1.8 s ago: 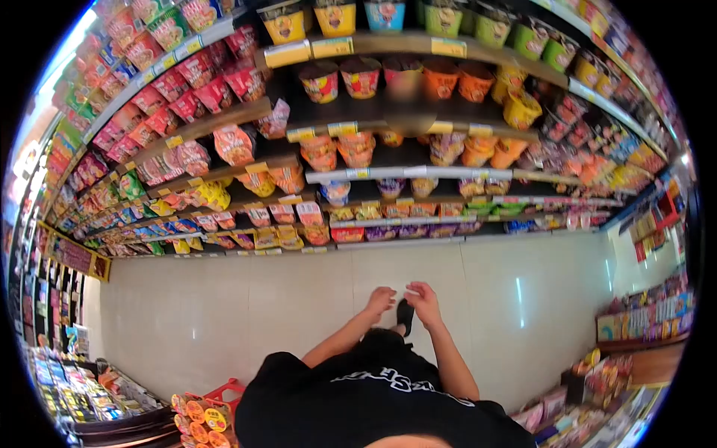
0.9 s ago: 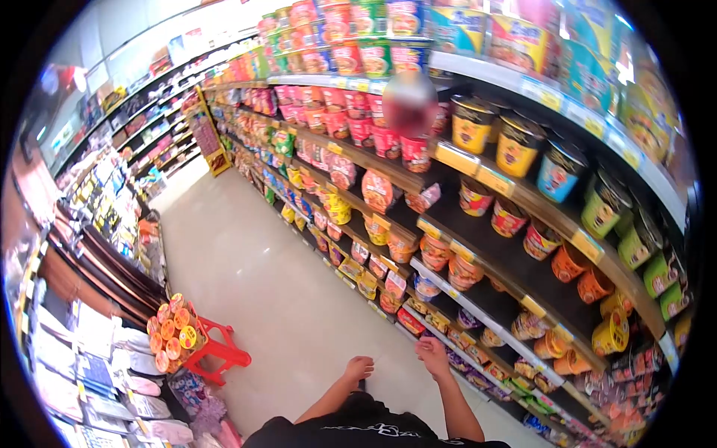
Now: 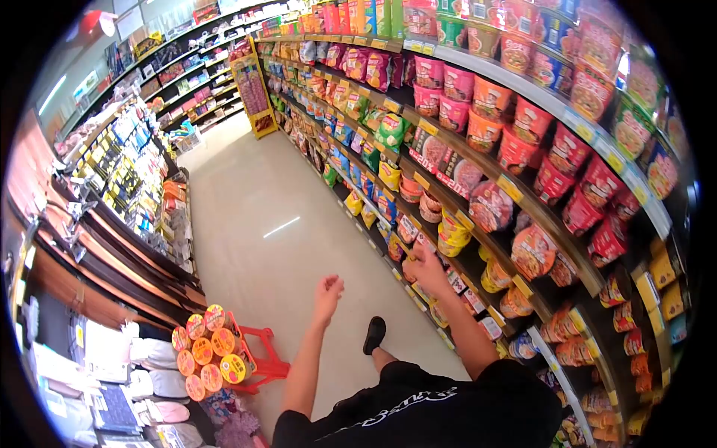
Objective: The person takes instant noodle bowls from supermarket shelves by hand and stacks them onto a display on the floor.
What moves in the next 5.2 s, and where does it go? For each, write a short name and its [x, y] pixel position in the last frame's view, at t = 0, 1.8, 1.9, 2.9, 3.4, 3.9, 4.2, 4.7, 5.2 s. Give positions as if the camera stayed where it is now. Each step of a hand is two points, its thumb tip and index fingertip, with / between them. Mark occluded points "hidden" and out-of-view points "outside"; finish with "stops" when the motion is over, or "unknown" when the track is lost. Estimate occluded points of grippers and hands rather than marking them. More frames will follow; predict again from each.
black rectangular instant meal box: [428, 147] [428, 147] [428, 147] [424, 155] [405, 158] [333, 228] [280, 287] [223, 340] [190, 346]

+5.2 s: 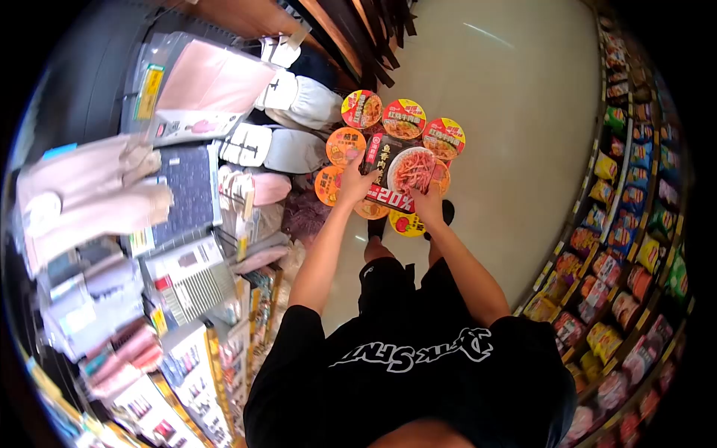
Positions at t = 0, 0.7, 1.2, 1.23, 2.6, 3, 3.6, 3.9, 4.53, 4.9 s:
black rectangular instant meal box: [398, 174] [387, 158] stops
left hand: [376, 172]/[367, 151] [369, 156]/[362, 139] [370, 158]/[364, 145] [370, 158]/[364, 146] [366, 166]/[351, 151] [460, 244]/[454, 229] [539, 332]/[545, 324] [567, 340]/[573, 334] outside outside
right hand: [413, 189]/[416, 183] [402, 174]/[406, 175] [402, 173]/[407, 172] [403, 173]/[407, 172] [424, 214]/[432, 210] [474, 278]/[478, 274] [532, 359]/[531, 355] [545, 376]/[544, 374] outside outside

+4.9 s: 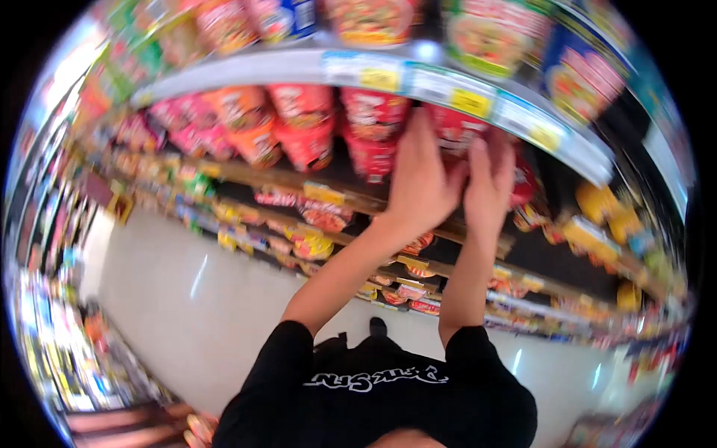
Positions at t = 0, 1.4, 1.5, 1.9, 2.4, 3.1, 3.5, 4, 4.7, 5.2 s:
red noodle cup with chef lid: [457, 130] [167, 442] [166, 438] [172, 428] [183, 436] stops
left hand: [459, 162]/[425, 111] outside outside [174, 436]/[176, 441] [187, 444]/[187, 445] [192, 446]/outside outside outside [298, 399]/[288, 385] [397, 312]/[386, 288]
right hand: [478, 140]/[490, 119] [172, 440]/[164, 429] [167, 434]/[162, 425] [168, 421]/[168, 417] [176, 430]/[178, 428] [180, 433]/[181, 430] [181, 434]/[180, 429] [205, 439]/[202, 427] [317, 398]/[325, 377] [449, 311]/[466, 283]

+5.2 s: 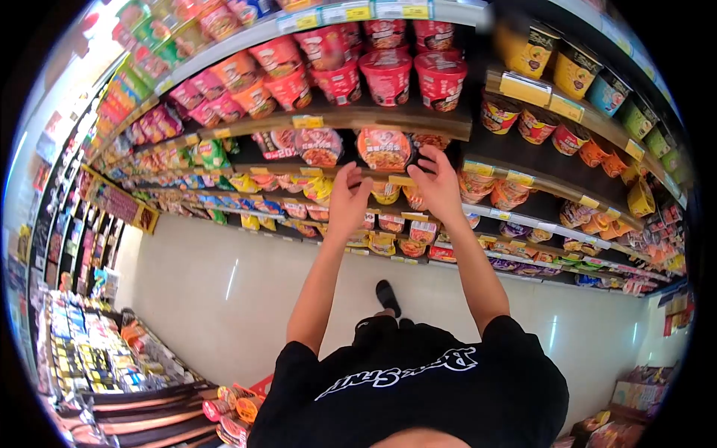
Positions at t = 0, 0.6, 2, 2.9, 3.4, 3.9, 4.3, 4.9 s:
red noodle cup with chef lid: [440, 82] [440, 70] [252, 388] [226, 405] stops
left hand: [369, 181]/[357, 165] [438, 96]/[430, 67] [271, 397]/[261, 405] [230, 409]/[229, 413] [227, 408]/[228, 412] [231, 408]/[230, 412] [231, 409]/[232, 413] [250, 354]/[247, 346]
right hand: [411, 167]/[424, 148] [443, 89]/[456, 75] [265, 389]/[251, 370] [225, 397]/[224, 394] [223, 398]/[222, 396] [223, 400]/[222, 397] [222, 397]/[220, 389] [247, 341]/[253, 328]

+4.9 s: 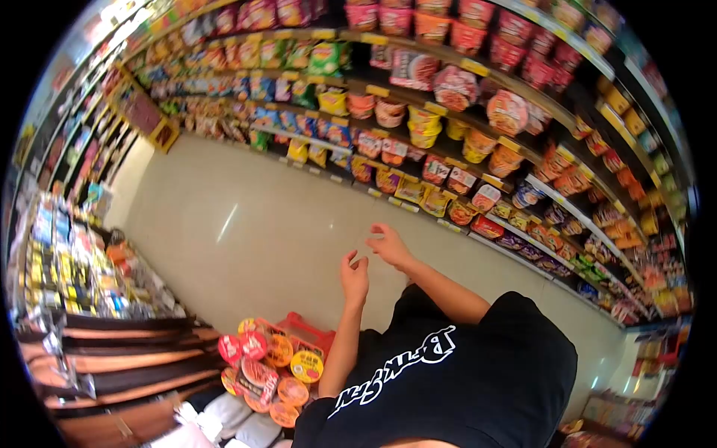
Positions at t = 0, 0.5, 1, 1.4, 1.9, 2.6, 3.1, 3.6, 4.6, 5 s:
red noodle cup with chef lid: hidden [550, 67] [548, 63] [554, 58] [435, 203] [297, 358] [284, 360] stops
left hand: [364, 258]/[355, 251] [507, 120]/[499, 103] [542, 73]/[539, 56] [538, 75]/[542, 62] [437, 230]/[410, 224] [303, 370]/[296, 372] [288, 373]/[279, 371] [285, 374]/[274, 371] [327, 356]/[310, 355] [431, 250]/[420, 241]
right hand: [367, 241]/[371, 229] [532, 108]/[539, 101] [552, 70]/[553, 67] [564, 77]/[566, 71] [460, 202]/[456, 172] [307, 346]/[302, 337] [299, 351]/[294, 345] [294, 356]/[292, 348] [335, 339]/[336, 331] [444, 235]/[444, 228]

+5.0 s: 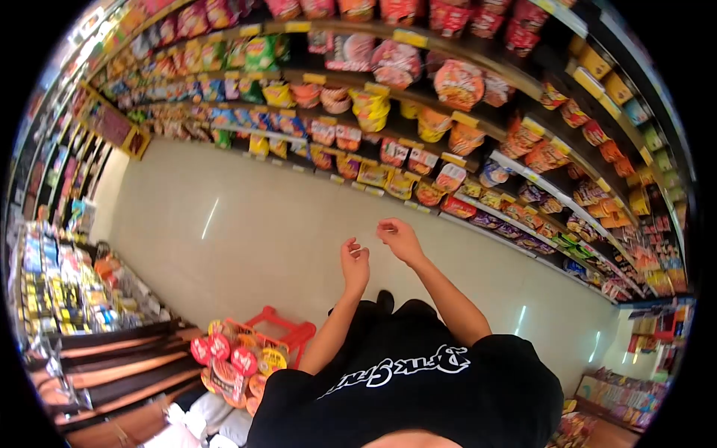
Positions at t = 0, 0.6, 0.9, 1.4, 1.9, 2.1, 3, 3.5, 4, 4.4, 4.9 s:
red noodle cup with chef lid: outside outside outside outside [473, 30] [386, 186] [282, 386] [264, 388] [260, 387] [257, 387] [252, 389]
left hand: [365, 250]/[354, 239] [439, 68]/[430, 57] [459, 0]/outside outside [464, 45]/[446, 40] [380, 216]/[366, 220] [289, 395]/[288, 398] [272, 397]/[269, 396] [268, 396]/[266, 395] [264, 395]/[262, 395] [251, 392]/[243, 391]
right hand: [378, 232]/[379, 224] [464, 67]/[466, 60] [476, 1]/outside outside [497, 45]/[492, 37] [417, 183]/[413, 164] [291, 379]/[291, 372] [274, 382]/[273, 377] [272, 382]/[272, 376] [271, 381]/[271, 375] [264, 359]/[266, 350]

